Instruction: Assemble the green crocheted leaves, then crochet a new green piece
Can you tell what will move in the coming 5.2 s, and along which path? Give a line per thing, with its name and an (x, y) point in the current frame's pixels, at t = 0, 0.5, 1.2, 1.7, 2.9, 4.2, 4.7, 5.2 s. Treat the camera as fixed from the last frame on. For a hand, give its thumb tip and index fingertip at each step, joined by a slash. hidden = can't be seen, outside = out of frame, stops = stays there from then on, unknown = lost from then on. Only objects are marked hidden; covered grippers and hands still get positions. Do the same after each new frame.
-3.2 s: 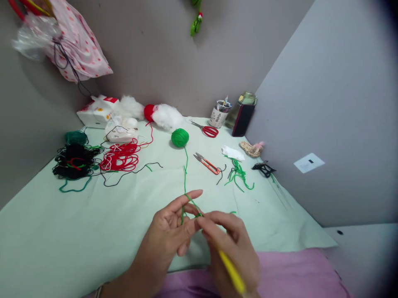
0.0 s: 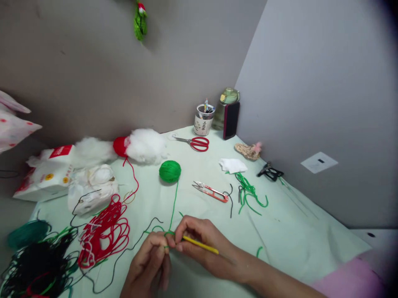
yellow-handled crochet hook: (200, 244) (204, 259) (203, 251) (199, 243) (206, 252) hidden (166, 220) (173, 222)
small green crochet piece: (170, 238) (176, 252) (175, 249) (173, 242) (174, 250) (176, 219) (175, 222) (179, 220)
left hand: (165, 243)/(171, 252) (168, 246)/(165, 270) (167, 240)/(165, 263) (165, 235)/(163, 249) (167, 246)/(171, 238) (177, 212)/(176, 215) (177, 214)/(175, 218) (183, 217)/(182, 218)
right hand: (176, 251)/(179, 247) (184, 266)/(186, 258) (174, 266)/(183, 252) (173, 246)/(177, 240) (183, 257)/(184, 250) (182, 230)/(176, 234) (183, 219)/(186, 225) (185, 216)/(182, 223)

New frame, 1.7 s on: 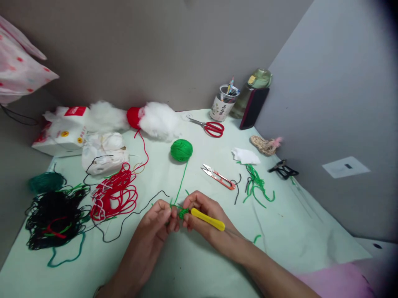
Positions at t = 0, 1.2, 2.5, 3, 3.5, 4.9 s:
yellow-handled crochet hook: (207, 219) (211, 228) hidden (174, 194) (181, 197) (180, 197)
small green crochet piece: (182, 214) (181, 220) (186, 194) (183, 198) (188, 196) (188, 198)
left hand: (175, 206)/(172, 218) (176, 216)/(178, 210) (188, 188)/(184, 191) (186, 191)/(183, 194) (192, 194)/(190, 195) (191, 196)/(185, 197)
right hand: (182, 217)/(186, 212) (188, 228)/(190, 222) (192, 205)/(186, 207) (192, 196)/(194, 202) (194, 193)/(191, 199) (193, 195)/(188, 197)

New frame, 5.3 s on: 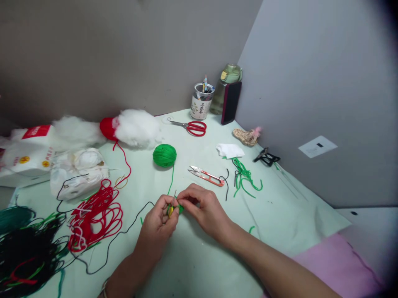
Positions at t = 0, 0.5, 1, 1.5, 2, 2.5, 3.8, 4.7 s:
yellow-handled crochet hook: (170, 211) (167, 211) (167, 214) (167, 226) (169, 225) (169, 212) (170, 224) (171, 225)
small green crochet piece: (180, 209) (174, 206) (174, 203) (177, 204) (175, 203) (177, 206) (178, 204) (175, 201)
left hand: (181, 207)/(177, 209) (175, 203)/(171, 205) (177, 202)/(172, 202) (178, 201)/(175, 204) (179, 200)/(175, 201) (180, 205)/(174, 204) (178, 200)/(177, 202) (178, 201)/(172, 204)

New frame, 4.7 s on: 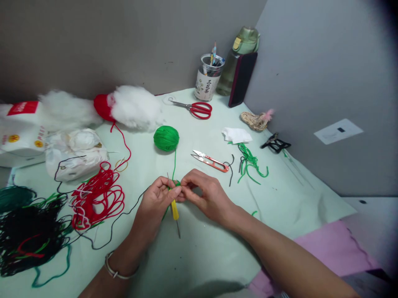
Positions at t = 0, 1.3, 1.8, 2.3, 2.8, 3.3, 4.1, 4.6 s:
yellow-handled crochet hook: (174, 208) (162, 217) (162, 214) (162, 213) (166, 208) (172, 217) (246, 204) (242, 207)
small green crochet piece: (178, 185) (173, 189) (171, 184) (171, 183) (174, 185) (171, 182) (214, 218) (207, 210)
orange thread snips: (210, 161) (210, 161) (207, 161) (191, 177) (196, 174) stops
left hand: (182, 185)/(175, 188) (175, 184)/(173, 185) (172, 181)/(170, 180) (173, 179)/(169, 179) (175, 180)/(172, 180) (166, 183)/(165, 180) (214, 213)/(208, 209) (208, 212)/(195, 200)
right hand: (183, 188)/(183, 194) (195, 179)/(194, 183) (206, 166)/(204, 162) (192, 180)/(187, 186) (190, 175)/(189, 179) (172, 210)/(159, 209) (232, 205)/(218, 207) (216, 216)/(215, 199)

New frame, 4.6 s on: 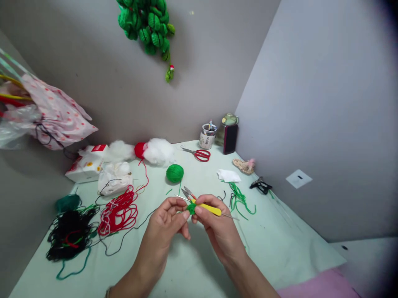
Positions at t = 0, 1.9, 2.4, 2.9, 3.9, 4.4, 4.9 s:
yellow-handled crochet hook: (208, 208) (232, 200) (224, 199) (216, 208) (217, 196) (217, 198) (224, 190)
small green crochet piece: (192, 209) (220, 212) (209, 205) (197, 203) (194, 205) stops
left hand: (191, 209)/(187, 206) (133, 176)/(128, 167) (134, 171)/(151, 190) (200, 199)/(197, 186) (194, 201)/(189, 184) stops
right hand: (194, 208)/(197, 205) (223, 203)/(226, 204) (214, 199)/(218, 200) (200, 202)/(199, 197) (204, 198)/(198, 199) (203, 199)/(196, 198) (213, 193)/(205, 200)

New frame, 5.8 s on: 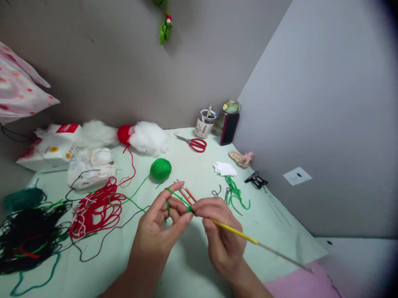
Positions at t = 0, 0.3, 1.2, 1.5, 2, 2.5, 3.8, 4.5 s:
yellow-handled crochet hook: (233, 231) (230, 222) (223, 200) (222, 210) (220, 206) (223, 195) (233, 196) (234, 196)
left hand: (192, 206)/(181, 183) (192, 207)/(188, 187) (191, 204)/(189, 190) (195, 208)/(189, 184) (197, 211)/(192, 189) stops

